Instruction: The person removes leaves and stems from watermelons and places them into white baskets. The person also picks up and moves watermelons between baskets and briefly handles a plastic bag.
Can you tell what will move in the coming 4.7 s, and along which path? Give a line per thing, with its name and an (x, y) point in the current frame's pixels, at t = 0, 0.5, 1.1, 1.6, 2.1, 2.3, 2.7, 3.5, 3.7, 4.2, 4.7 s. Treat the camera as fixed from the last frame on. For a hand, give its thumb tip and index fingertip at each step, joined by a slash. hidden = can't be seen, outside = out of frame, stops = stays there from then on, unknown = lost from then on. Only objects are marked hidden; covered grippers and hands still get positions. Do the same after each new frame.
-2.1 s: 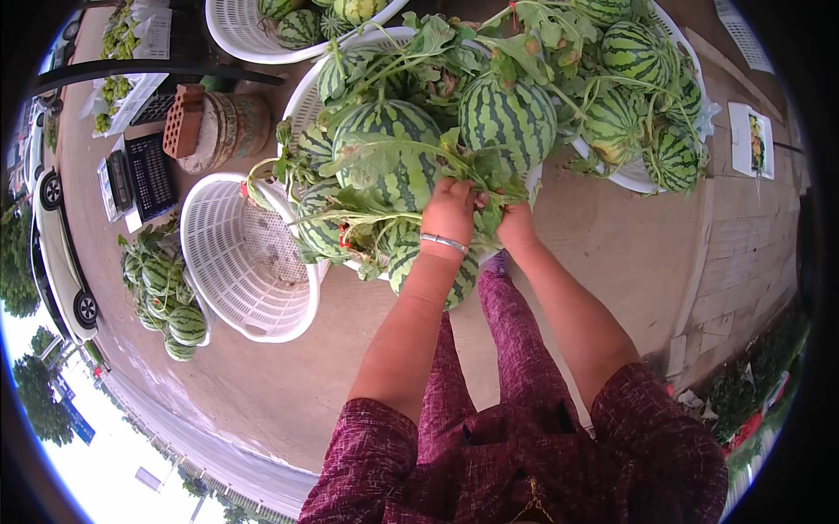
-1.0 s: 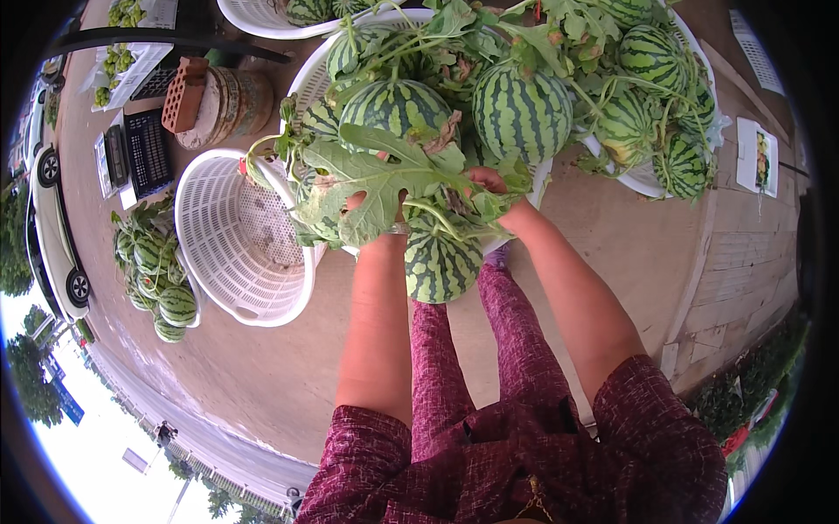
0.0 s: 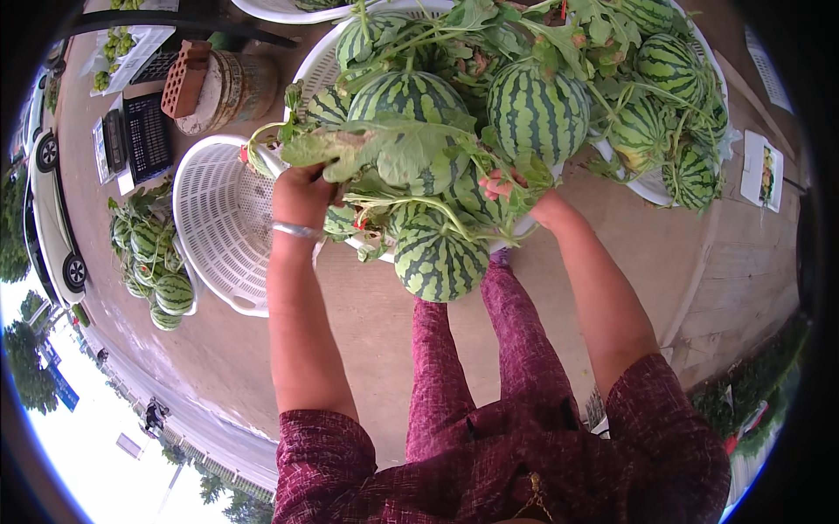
large green watermelon leaf: (387, 147) (386, 155) (401, 157) (438, 86) (364, 104) stops
withered sprig with red tag: (364, 228) (364, 228) (364, 228) (364, 228) (364, 228) (365, 215) (355, 255) (358, 274) (369, 246) (332, 301) (343, 277)
left hand: (337, 166)/(343, 167) (373, 276)/(366, 260) (407, 181)/(398, 186) (353, 188)/(373, 187) (361, 273)/(365, 268) (388, 224)/(379, 206) (404, 227)/(395, 222) (387, 247)/(384, 238) (396, 240)/(395, 233) (363, 291)/(349, 274) (344, 305)/(343, 298)
right hand: (488, 185)/(483, 183) (473, 184)/(477, 170) (474, 186)/(476, 171) (512, 160)/(511, 146) (470, 232)/(467, 211) (431, 211)/(427, 190) (428, 212)/(427, 199) (444, 199)/(439, 180) (427, 229)/(422, 217) (436, 260)/(431, 253) (406, 322)/(403, 311)

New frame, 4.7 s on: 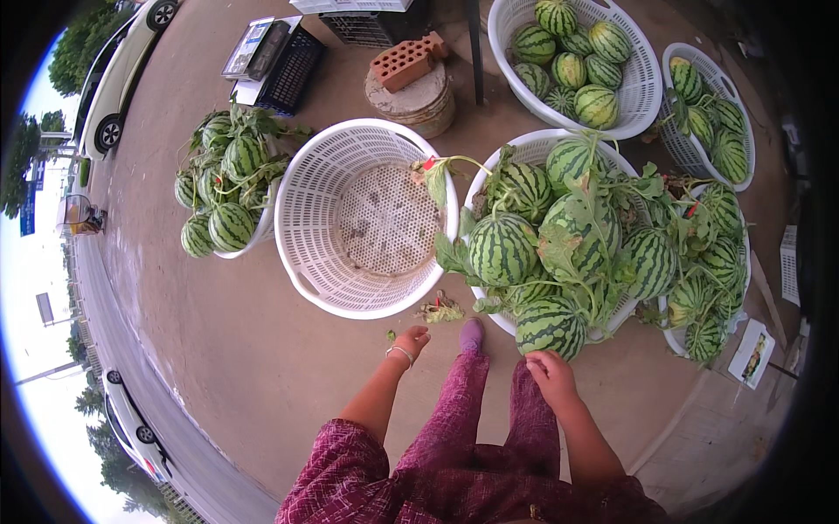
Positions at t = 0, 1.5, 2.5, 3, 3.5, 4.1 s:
long leafy vine piece: hidden (213, 156) (213, 156) (213, 156) (215, 160) (149, 150)
left hand: (431, 334)/(427, 328) (179, 280)/(179, 276) (192, 185)/(193, 190) (179, 179)/(181, 181) (198, 193)/(202, 191) (132, 161)/(137, 160)
right hand: (531, 365)/(531, 357) (204, 201)/(213, 194) (198, 194)/(200, 193) (207, 190)/(218, 189) (202, 198)/(205, 200) (200, 195)/(208, 185)

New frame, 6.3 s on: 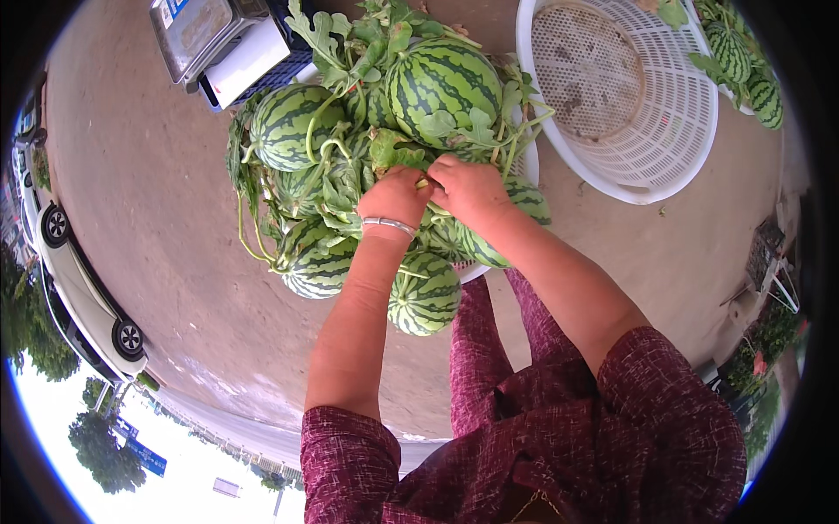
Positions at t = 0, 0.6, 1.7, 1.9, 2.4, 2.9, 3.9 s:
leafy sprig with dried tip: (388, 160) (350, 187) (255, 317) (265, 323) (294, 315) hidden hidden
small red tag: hidden (341, 152) (238, 314) (255, 309) (283, 329) (455, 229) (473, 222)
left hand: (426, 185)/(422, 182) (320, 144)/(332, 134) (225, 309)/(235, 303) (245, 306)/(256, 302) (268, 302)/(274, 301) (353, 285)/(349, 273) (387, 266)/(382, 264)
right hand: (435, 190)/(439, 179) (442, 176)/(443, 160) (276, 287)/(270, 275) (259, 313)/(247, 303) (296, 334)/(295, 328) (464, 236)/(467, 234) (475, 228)/(477, 227)

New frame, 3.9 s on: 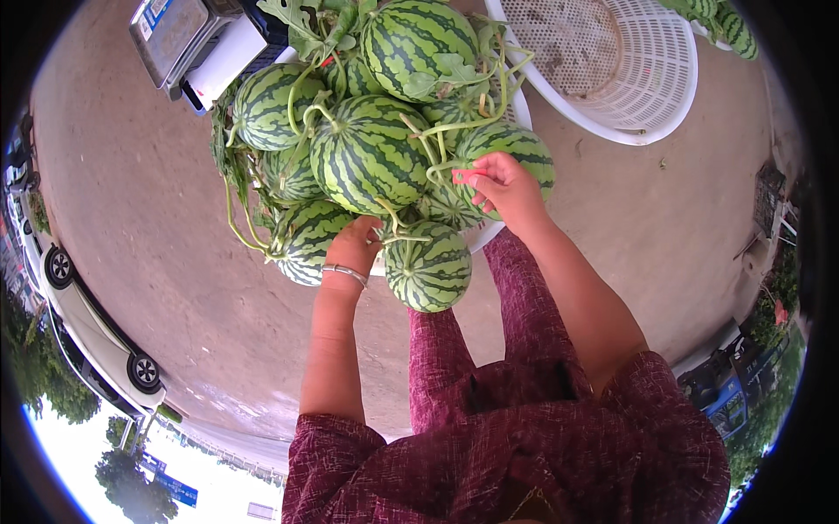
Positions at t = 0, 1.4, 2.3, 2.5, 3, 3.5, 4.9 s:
small red tag: (469, 173) (445, 150) (435, 160) (434, 160) (442, 162) (443, 161) (450, 137)
wilted dark leaf cluster: (225, 144) (225, 144) (225, 144) (225, 144) (225, 144) (225, 144) (221, 161)
left hand: (387, 238)/(381, 238) (440, 197)/(430, 184) (424, 140)/(421, 138) (424, 140)/(422, 140) (432, 137)/(431, 141) (431, 135)/(426, 139) (237, 194)/(241, 194)
right hand: (473, 178)/(475, 178) (458, 153)/(462, 146) (440, 147)/(433, 148) (439, 146)/(431, 147) (448, 141)/(435, 140) (447, 140)/(433, 139) (285, 197)/(288, 190)

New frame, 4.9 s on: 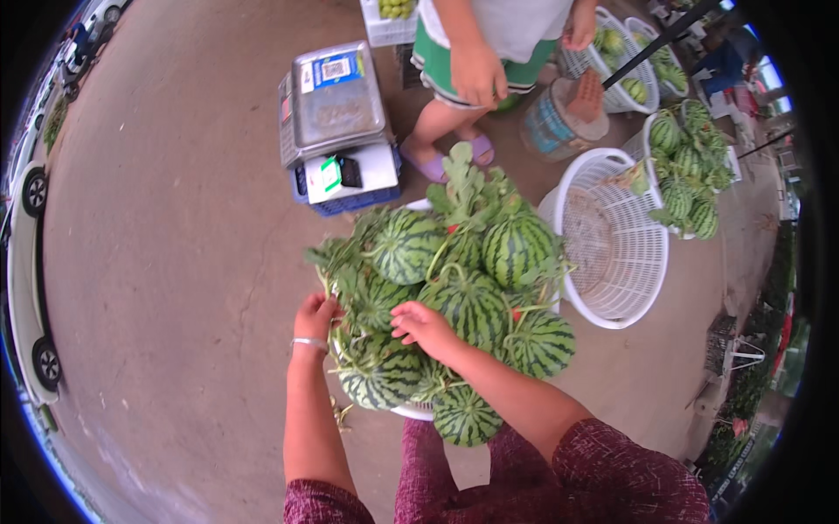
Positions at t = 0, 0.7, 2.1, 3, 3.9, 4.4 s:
wilted dark leaf cluster: (328, 262) (255, 300) (274, 310) hidden hidden hidden
small wilted leaf piece: hidden hidden hidden (303, 295) (246, 357) hidden
left hand: (325, 300)/(325, 301) (281, 324)/(279, 320) (277, 322)/(277, 315) (301, 309)/(312, 291) (225, 342)/(229, 338) (275, 359)/(268, 346)
right hand: (389, 323)/(385, 318) (334, 306)/(338, 302) (320, 337)/(321, 322) (317, 314)/(314, 316) (346, 318)/(351, 305) (414, 350)/(408, 342)

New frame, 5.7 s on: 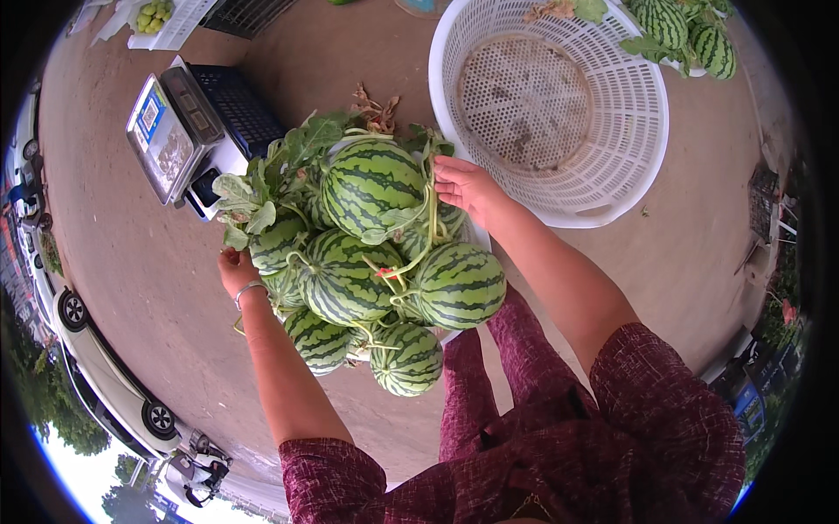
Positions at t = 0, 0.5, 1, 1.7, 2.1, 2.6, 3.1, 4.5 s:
empty white plastic basket: (548, 107) (548, 107) (548, 107) (548, 107) (548, 107) (548, 107) (548, 107) (572, 92)
small green leaf with stalk: hidden hidden (394, 171) (421, 140) (435, 122) (237, 152) (319, 416) (577, 286)
left hand: (247, 249)/(238, 251) (305, 190)/(296, 178) (359, 169)/(366, 154) (424, 211)/(420, 201) (443, 174)/(436, 168) (197, 186)/(216, 172) (320, 431)/(322, 430) (521, 201)/(511, 200)
right hand: (440, 171)/(434, 168) (431, 168)/(430, 157) (417, 215)/(413, 187) (438, 204)/(434, 198) (455, 167)/(449, 159) (443, 183)/(456, 156) (489, 217)/(489, 205) (715, 178)/(707, 182)

